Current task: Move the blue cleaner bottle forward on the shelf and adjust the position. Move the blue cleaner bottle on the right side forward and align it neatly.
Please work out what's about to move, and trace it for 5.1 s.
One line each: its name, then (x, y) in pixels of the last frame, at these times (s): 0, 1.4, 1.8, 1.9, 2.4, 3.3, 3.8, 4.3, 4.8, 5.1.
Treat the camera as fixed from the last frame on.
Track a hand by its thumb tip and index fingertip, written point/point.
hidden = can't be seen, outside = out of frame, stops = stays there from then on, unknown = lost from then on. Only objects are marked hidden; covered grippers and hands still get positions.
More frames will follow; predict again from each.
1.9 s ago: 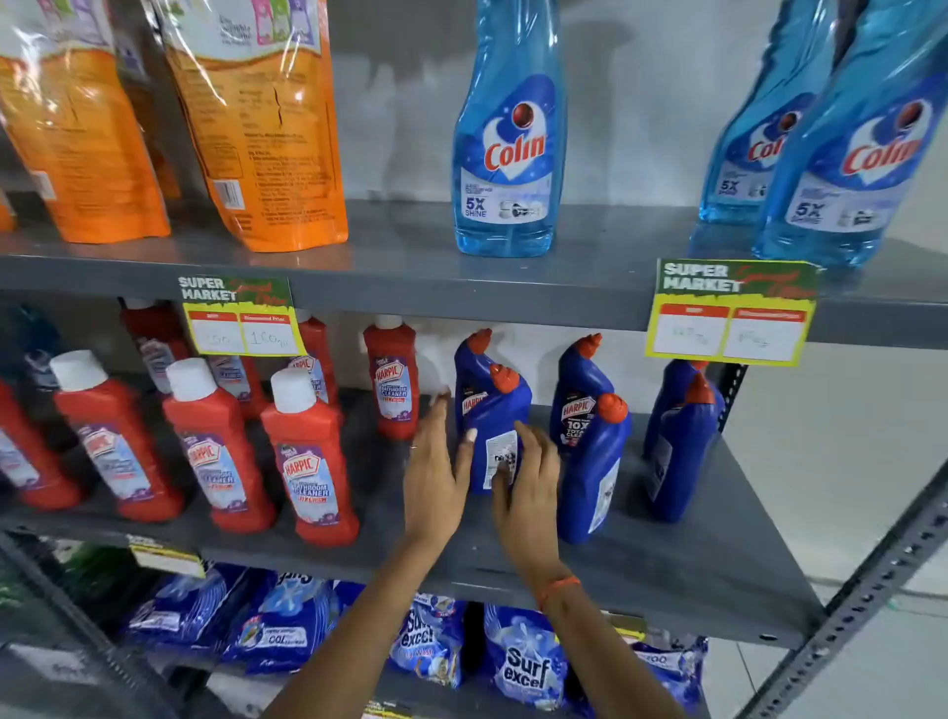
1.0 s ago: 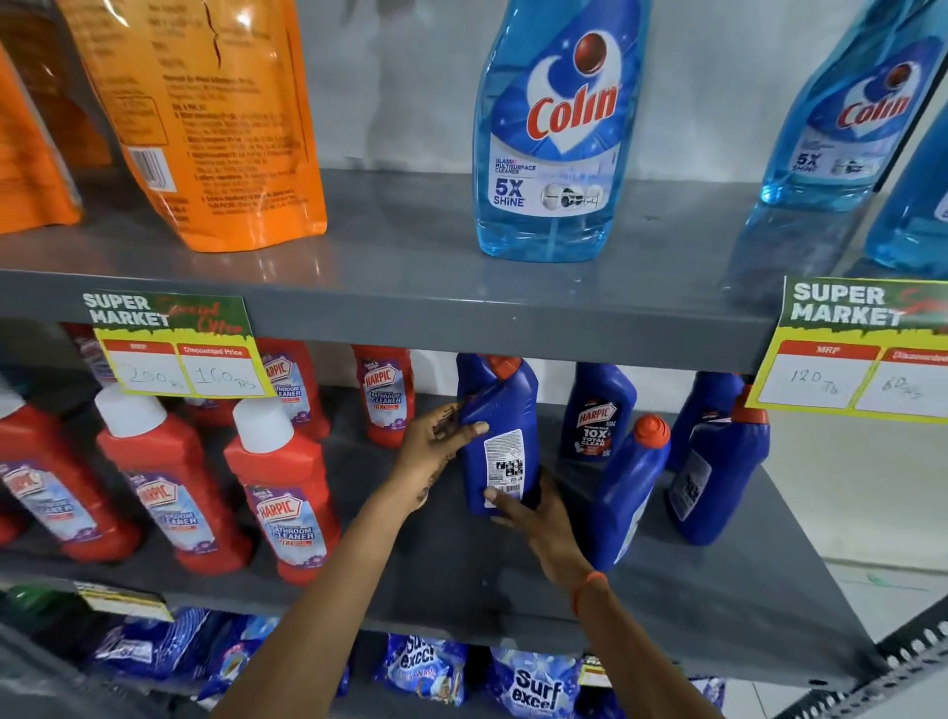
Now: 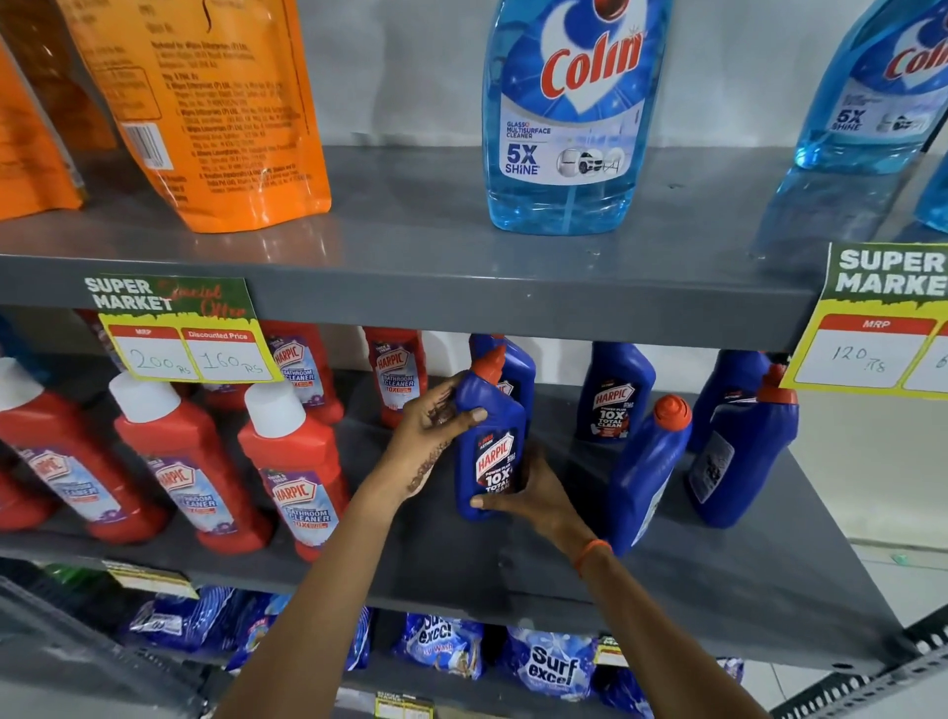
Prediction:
blue Harpic bottle with orange cap: (646, 477) (648, 469) (650, 456) (651, 457) (638, 440) (619, 456) stops
blue Harpic bottle with orange cap: (742, 452) (742, 452) (742, 452) (742, 452) (742, 452) (742, 452) (742, 452) (740, 447) (763, 455) (759, 456)
left hand: (478, 415)/(477, 378) (688, 487)/(641, 443) (668, 459)/(663, 429) (664, 451)/(663, 415) (672, 430)/(649, 395) (637, 459)/(607, 400) (790, 457)/(736, 385) (772, 435)/(735, 408) (784, 434)/(762, 402) (775, 443)/(757, 413)
right hand: (472, 505)/(504, 446) (664, 507)/(662, 481) (660, 513)/(647, 494) (651, 520)/(643, 491) (619, 519)/(654, 485) (598, 512)/(628, 466) (734, 488)/(775, 463) (719, 514)/(755, 473) (736, 508)/(759, 473) (729, 512)/(757, 470)

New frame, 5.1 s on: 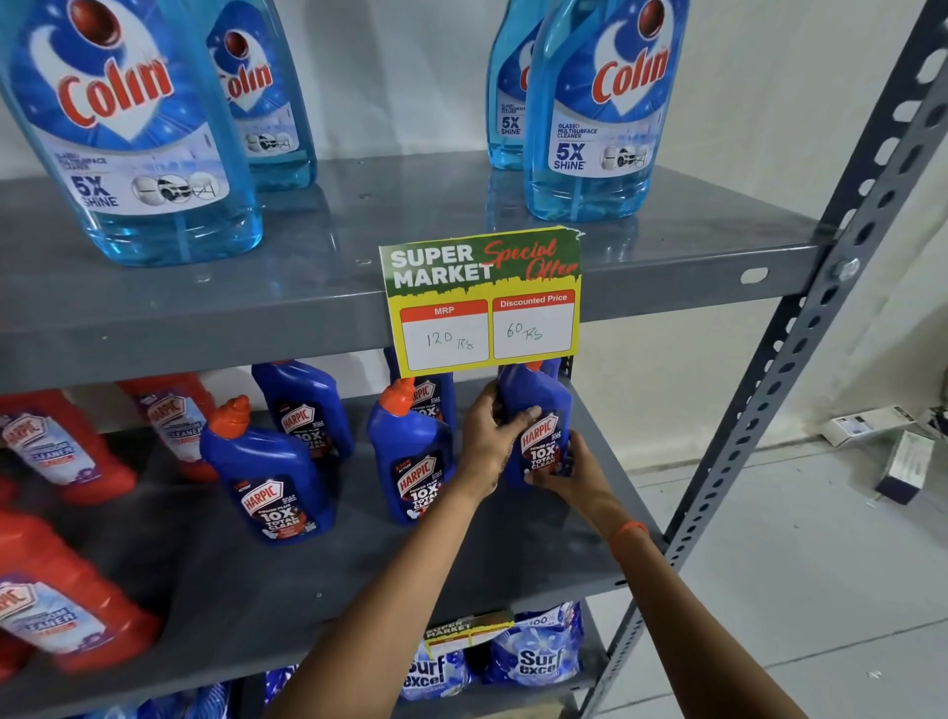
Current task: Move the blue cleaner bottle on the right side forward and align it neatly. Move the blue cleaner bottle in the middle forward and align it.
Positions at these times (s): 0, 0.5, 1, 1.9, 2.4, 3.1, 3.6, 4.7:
blue Harpic bottle with orange cap: (267, 477) (267, 477) (267, 477) (267, 477) (267, 477) (267, 477) (267, 477) (271, 526)
blue Harpic bottle with orange cap: (412, 455) (412, 455) (412, 455) (412, 455) (411, 451) (435, 518) (401, 561) (401, 561)
blue Harpic bottle with orange cap: (536, 422) (534, 427) (565, 450) (590, 495) stops
left hand: (537, 409)/(524, 386) (538, 467)/(524, 442) (560, 510)/(544, 479) (529, 553)/(509, 505) (414, 504)/(397, 479) (423, 579)/(413, 548) (359, 500)/(275, 446) (238, 554)/(249, 544)
right hand: (525, 478)/(547, 433) (553, 474)/(554, 441) (599, 496)/(585, 471) (601, 556)/(605, 532) (423, 468)/(438, 451) (454, 585)/(463, 539) (400, 477)/(413, 435) (302, 573)/(322, 526)

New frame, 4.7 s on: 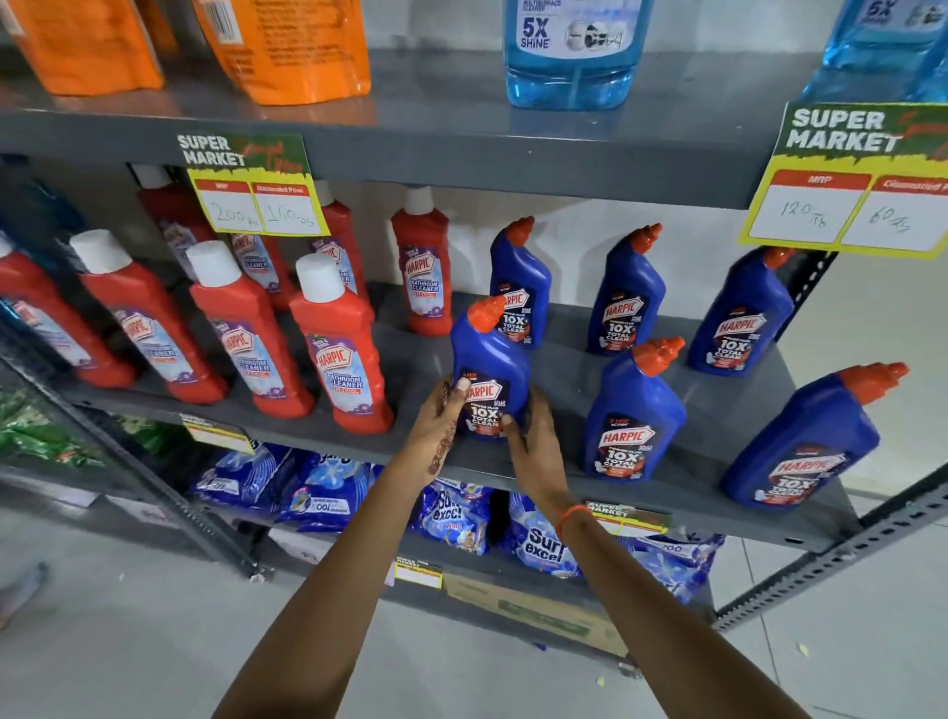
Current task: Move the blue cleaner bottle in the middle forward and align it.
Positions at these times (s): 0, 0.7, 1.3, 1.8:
right hand: (505, 417)/(522, 390) (499, 447)/(519, 409) (503, 448)/(523, 411) (503, 451)/(526, 418)

